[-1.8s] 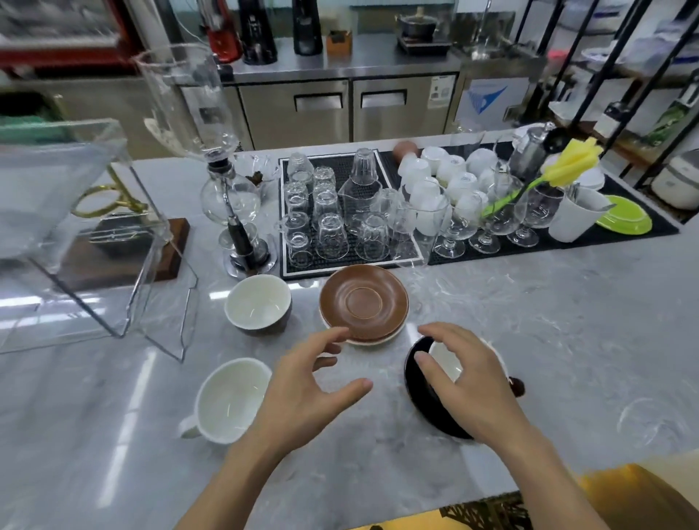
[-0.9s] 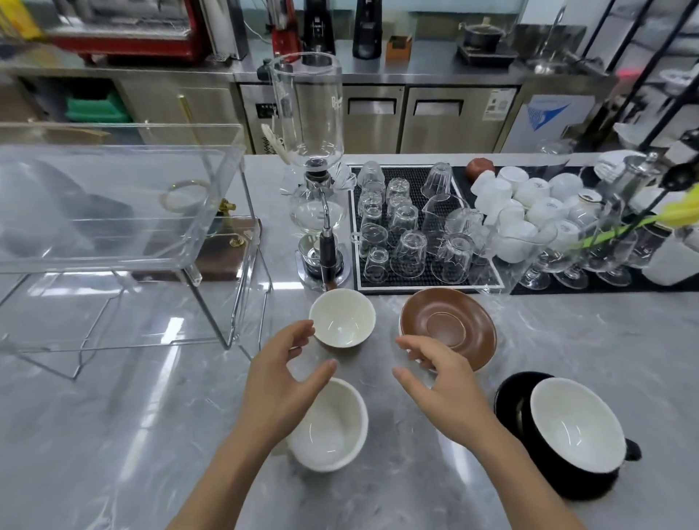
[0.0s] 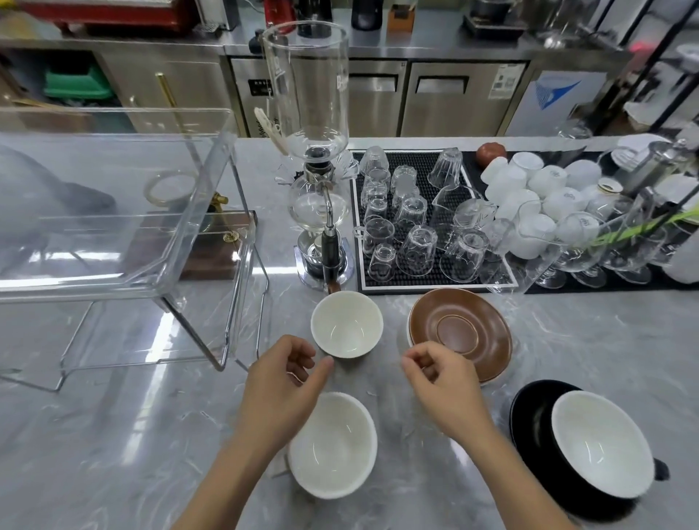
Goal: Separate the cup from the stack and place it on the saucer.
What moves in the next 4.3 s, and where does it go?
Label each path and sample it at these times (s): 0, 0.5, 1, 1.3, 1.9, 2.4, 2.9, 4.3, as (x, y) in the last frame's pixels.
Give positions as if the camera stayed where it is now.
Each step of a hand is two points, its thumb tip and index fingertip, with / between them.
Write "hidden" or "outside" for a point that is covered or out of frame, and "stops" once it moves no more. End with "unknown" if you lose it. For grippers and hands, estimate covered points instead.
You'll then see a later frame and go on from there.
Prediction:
brown cup with white inside: (346, 325) (346, 325) (346, 325) (346, 325) (348, 325) (347, 325) (357, 320) (468, 320)
brown saucer: (460, 333) (460, 333) (466, 332) (485, 340) stops
left hand: (328, 361)/(317, 359) (422, 349)/(418, 337) (436, 346)/(423, 329) (417, 331)/(419, 319) (305, 289)/(332, 303) (292, 287)/(324, 302) (296, 280)/(333, 297) (415, 262)/(445, 300)
right hand: (403, 360)/(403, 363) (476, 331)/(475, 323) (482, 329)/(491, 314) (462, 321)/(462, 308) (385, 306)/(377, 327) (381, 312)/(363, 316) (393, 306)/(373, 312) (505, 312)/(482, 302)

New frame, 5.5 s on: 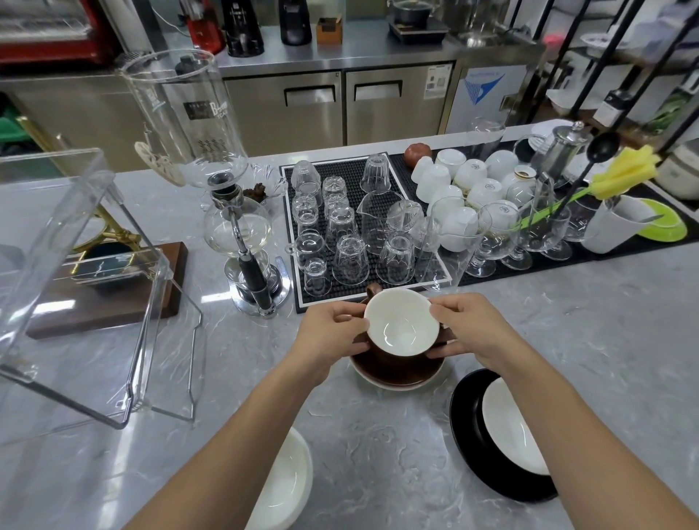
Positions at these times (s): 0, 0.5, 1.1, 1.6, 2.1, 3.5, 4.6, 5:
brown cup with white inside: (401, 327) (400, 327) (400, 327) (400, 327) (392, 318) (319, 383) outside outside
brown saucer: (398, 364) (398, 364) (398, 364) (398, 357) (391, 353) (308, 512) outside hidden
left hand: (365, 327)/(370, 314) (337, 311)/(343, 318) (361, 310)/(357, 322) (374, 327)/(359, 327) (361, 318)/(349, 318) (270, 408)/(261, 405) outside unknown
right hand: (431, 311)/(416, 308) (450, 303)/(445, 306) (430, 306)/(432, 322) (429, 318)/(430, 316) (423, 305)/(430, 296) (356, 365)/(368, 359) outside/(201, 505) outside

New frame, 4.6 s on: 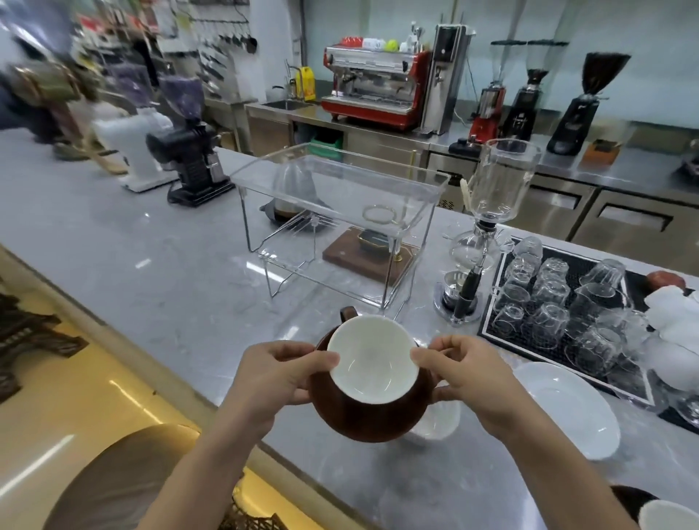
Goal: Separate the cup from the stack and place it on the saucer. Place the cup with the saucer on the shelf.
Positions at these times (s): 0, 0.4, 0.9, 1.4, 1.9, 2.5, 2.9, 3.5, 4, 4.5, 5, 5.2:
brown cup with white inside: (372, 363) (303, 283) (333, 139) (383, 143) (395, 165) (397, 167) (396, 167) (394, 165) stops
brown saucer: (370, 407) (303, 329) (330, 183) (376, 176) (387, 194) (390, 195) (391, 195) (390, 191) (385, 187) stops
left hand: (333, 361)/(322, 356) (252, 279)/(247, 281) (284, 121)/(281, 135) (350, 129)/(343, 146) (364, 149)/(353, 166) (369, 147)/(355, 166) (369, 145)/(355, 166) (368, 134)/(353, 148) (408, 117)/(394, 111) (515, 196)/(523, 143) (528, 289)/(527, 255) (499, 337)/(497, 311)
right hand: (409, 355)/(421, 360) (341, 270)/(356, 276) (367, 116)/(381, 135) (413, 125)/(420, 141) (420, 153)/(438, 168) (427, 153)/(440, 166) (428, 155)/(438, 168) (422, 144)/(433, 165) (440, 127)/(453, 125) (519, 196)/(557, 150) (560, 306)/(589, 275) (544, 361)/(566, 334)

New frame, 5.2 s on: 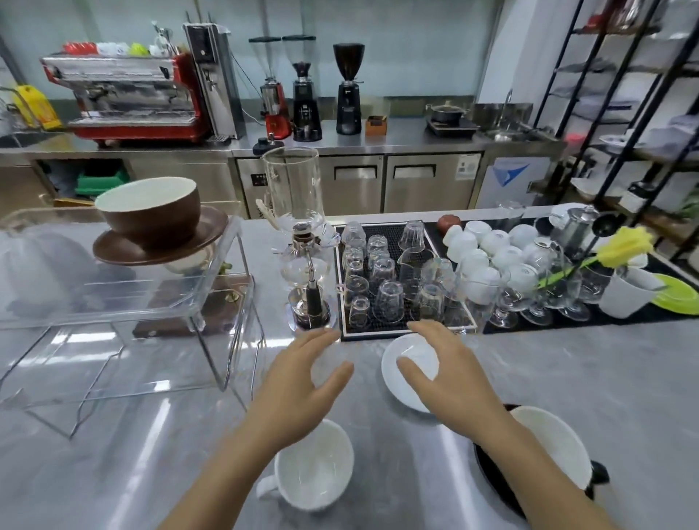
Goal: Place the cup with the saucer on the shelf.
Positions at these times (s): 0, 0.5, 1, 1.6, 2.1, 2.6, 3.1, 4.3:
white cup with handle: (313, 464) (313, 464) (295, 452) (276, 454) (352, 418) (422, 372) (445, 331) (435, 345)
left hand: (352, 364)/(343, 331) (332, 443)/(316, 399) (319, 523)/(294, 417) (300, 522)/(299, 438) (350, 490)/(346, 411) (412, 431)/(397, 357) (431, 382)/(419, 324) (424, 387)/(421, 332)
right hand: (399, 360)/(405, 323) (363, 446)/(366, 403) (318, 512)/(337, 416) (309, 510)/(323, 433) (366, 478)/(377, 410) (422, 422)/(424, 361) (444, 381)/(438, 325) (456, 379)/(436, 332)

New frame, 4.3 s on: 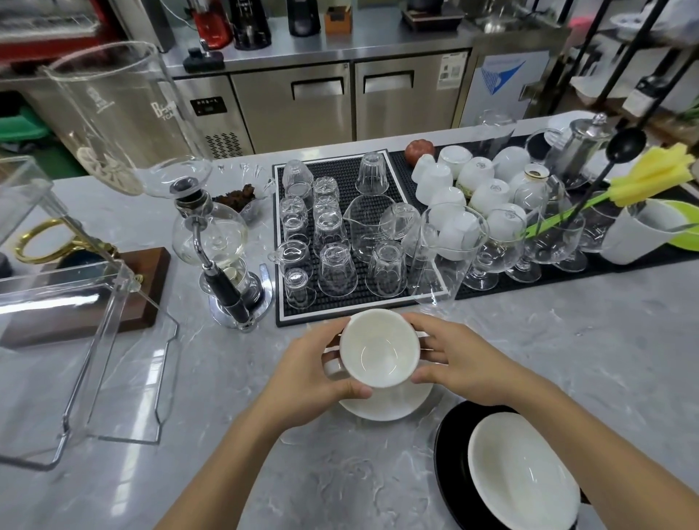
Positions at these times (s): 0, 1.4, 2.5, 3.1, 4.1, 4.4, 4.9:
white cup with handle: (379, 349) (379, 349) (372, 354) (303, 394) outside outside outside
white saucer: (384, 391) (384, 391) (373, 393) (306, 453) outside outside outside
left hand: (371, 396)/(367, 321) (334, 339)/(338, 355) (340, 365)/(330, 366) (256, 420)/(245, 416) outside outside outside
right hand: (414, 377)/(388, 319) (424, 330)/(418, 337) (405, 350)/(408, 354) (342, 383)/(351, 369) outside/(138, 528) outside outside

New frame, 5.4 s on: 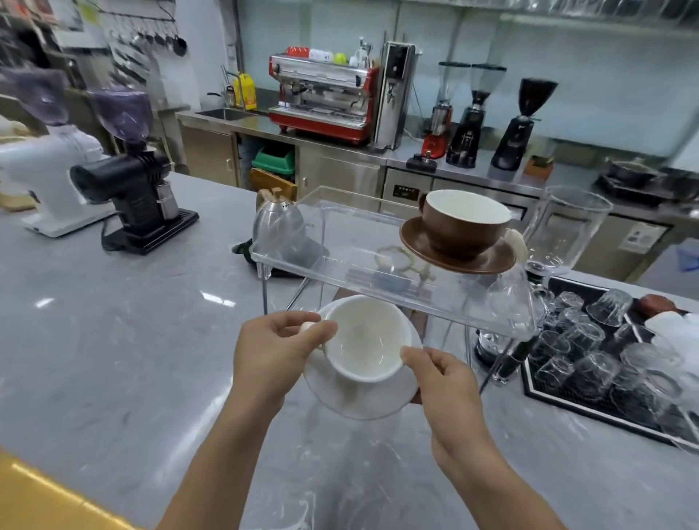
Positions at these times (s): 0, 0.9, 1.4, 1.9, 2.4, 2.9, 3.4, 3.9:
white cup with handle: (366, 339) (382, 286) (382, 289) stops
white saucer: (362, 382) (376, 321) stops
left hand: (336, 327)/(323, 321) (362, 270)/(347, 276) (365, 269)/(347, 279) (366, 270)/(343, 282) (355, 302)/(348, 282) (363, 405)/(354, 359) (399, 502)/(380, 435) outside/(459, 485)
right hand: (401, 349)/(397, 353) (411, 288)/(410, 297) (408, 290)/(398, 311) (411, 291)/(423, 288) (389, 305)/(402, 283) (374, 403)/(391, 350) (410, 501)/(434, 438) outside/(520, 511)

